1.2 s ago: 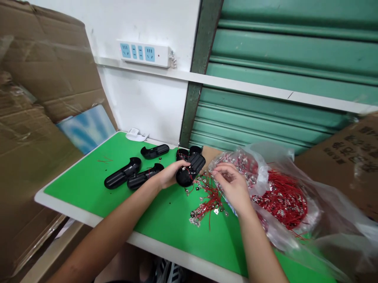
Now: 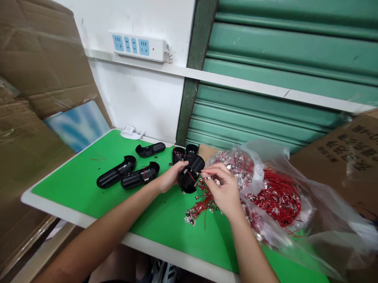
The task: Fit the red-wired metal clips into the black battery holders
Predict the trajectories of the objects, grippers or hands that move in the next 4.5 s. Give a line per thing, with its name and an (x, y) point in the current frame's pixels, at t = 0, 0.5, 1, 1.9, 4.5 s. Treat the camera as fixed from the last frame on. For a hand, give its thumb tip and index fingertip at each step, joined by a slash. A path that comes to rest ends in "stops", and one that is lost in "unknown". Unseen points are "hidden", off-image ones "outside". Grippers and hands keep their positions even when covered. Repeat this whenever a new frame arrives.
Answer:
left hand: (190, 161)/(200, 170) (191, 161)/(200, 173) (193, 163)/(201, 175) (196, 173)/(196, 164) unknown
right hand: (205, 172)/(203, 174) (202, 174)/(199, 176) (200, 176)/(196, 177) (198, 174)/(201, 158) (196, 171)/(192, 167)

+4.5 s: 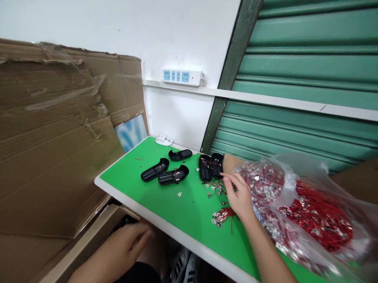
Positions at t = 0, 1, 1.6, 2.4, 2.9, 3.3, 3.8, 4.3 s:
black battery holder: (173, 176) (218, 174) (223, 183) (227, 177) (224, 177) stops
right hand: (225, 177)/(220, 174) (217, 184)/(223, 168) (236, 173)/(231, 175) (236, 174)/(235, 172) (232, 178)/(226, 175) (231, 179)/(234, 168) (231, 179)/(235, 168) (230, 181)/(228, 173)

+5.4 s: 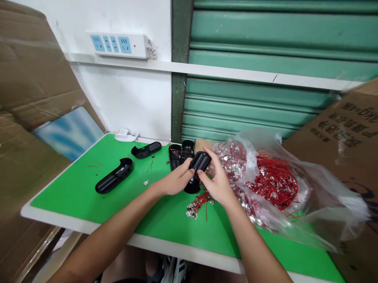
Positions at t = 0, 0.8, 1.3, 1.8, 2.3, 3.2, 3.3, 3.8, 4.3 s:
black battery holder: (197, 169) (196, 168) (195, 168) (196, 170) (178, 150) (188, 167) (190, 170) stops
red-wired metal clip: hidden hidden hidden hidden (198, 174) (205, 168) (205, 172) (204, 168) (197, 173)
left hand: (195, 168)/(199, 168) (195, 168)/(197, 168) (195, 168)/(199, 166) (194, 169)/(199, 164) (180, 149)/(181, 144) (188, 162)/(194, 161) (191, 168)/(197, 168) (189, 163)/(199, 163) (192, 166)/(198, 165)
right hand: (199, 170)/(202, 148) (198, 169)/(202, 148) (197, 169)/(202, 148) (197, 169)/(202, 148) (202, 176)/(198, 174) (208, 167)/(207, 169) (208, 168)/(207, 171) (208, 161)/(207, 162) (199, 170)/(198, 172)

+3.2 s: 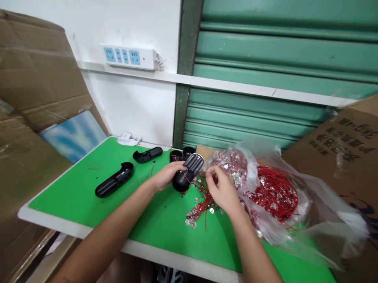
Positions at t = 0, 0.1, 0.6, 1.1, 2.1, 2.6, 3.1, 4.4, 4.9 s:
black battery holder: (188, 173) (190, 177) (190, 173) (192, 174) (194, 173) (195, 173) (195, 171) outside hidden
red-wired metal clip: (205, 175) (205, 179) (204, 175) (197, 179) (198, 181) hidden hidden hidden hidden
left hand: (189, 168)/(194, 167) (191, 174)/(197, 174) (190, 169)/(200, 170) (192, 172)/(198, 172) (194, 174)/(196, 168) (197, 175)/(196, 166) (196, 175)/(195, 167) outside unknown
right hand: (208, 174)/(207, 176) (208, 175)/(207, 178) (209, 168)/(207, 170) (200, 177)/(198, 179) (206, 176)/(204, 159) (198, 175)/(201, 156) (197, 175)/(203, 156) (202, 169)/(197, 166) (200, 170)/(195, 168)

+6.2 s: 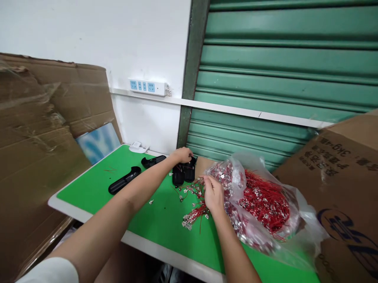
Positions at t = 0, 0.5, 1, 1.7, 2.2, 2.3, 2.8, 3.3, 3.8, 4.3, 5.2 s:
black battery holder: (190, 169) (203, 168) (190, 180) (196, 176) (195, 178) (194, 176) (193, 176) stops
red-wired metal clip: (203, 179) hidden hidden (201, 176) (200, 177) (197, 175) (195, 179) stops
left hand: (189, 159)/(192, 157) (191, 154)/(194, 153) (191, 164)/(198, 174) (194, 180)/(200, 168) (196, 178)/(199, 167) (196, 177)/(197, 165) (195, 180)/(199, 167) (194, 183)/(199, 170) stops
right hand: (206, 176)/(197, 178) (208, 171)/(212, 169) (197, 178)/(197, 172) (204, 171)/(206, 174) (202, 175)/(201, 173) (200, 176)/(196, 174) (198, 179)/(199, 163) (199, 181)/(199, 164) (198, 182)/(196, 174) (197, 182)/(197, 178) (196, 182)/(195, 179)

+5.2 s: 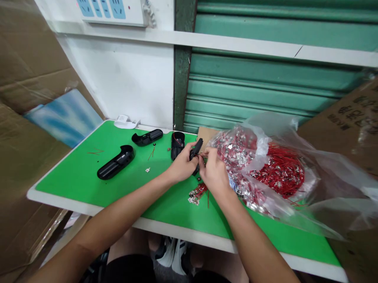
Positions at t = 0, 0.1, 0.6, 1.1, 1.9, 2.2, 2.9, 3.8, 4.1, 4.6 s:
red-wired metal clip: (202, 155) (202, 155) (200, 157) (201, 161) (203, 168) (201, 169) (200, 172) stops
left hand: (199, 158)/(201, 143) (199, 158)/(201, 143) (198, 160)/(203, 145) (199, 160)/(204, 145) (202, 155)/(206, 144) (201, 157)/(207, 143) (201, 158)/(208, 141) (202, 155)/(208, 142) (203, 151)/(208, 141) (207, 156)/(210, 141)
right hand: (202, 157)/(201, 154) (202, 157)/(201, 154) (203, 158)/(199, 155) (203, 158)/(202, 147) (203, 157)/(208, 136) stops

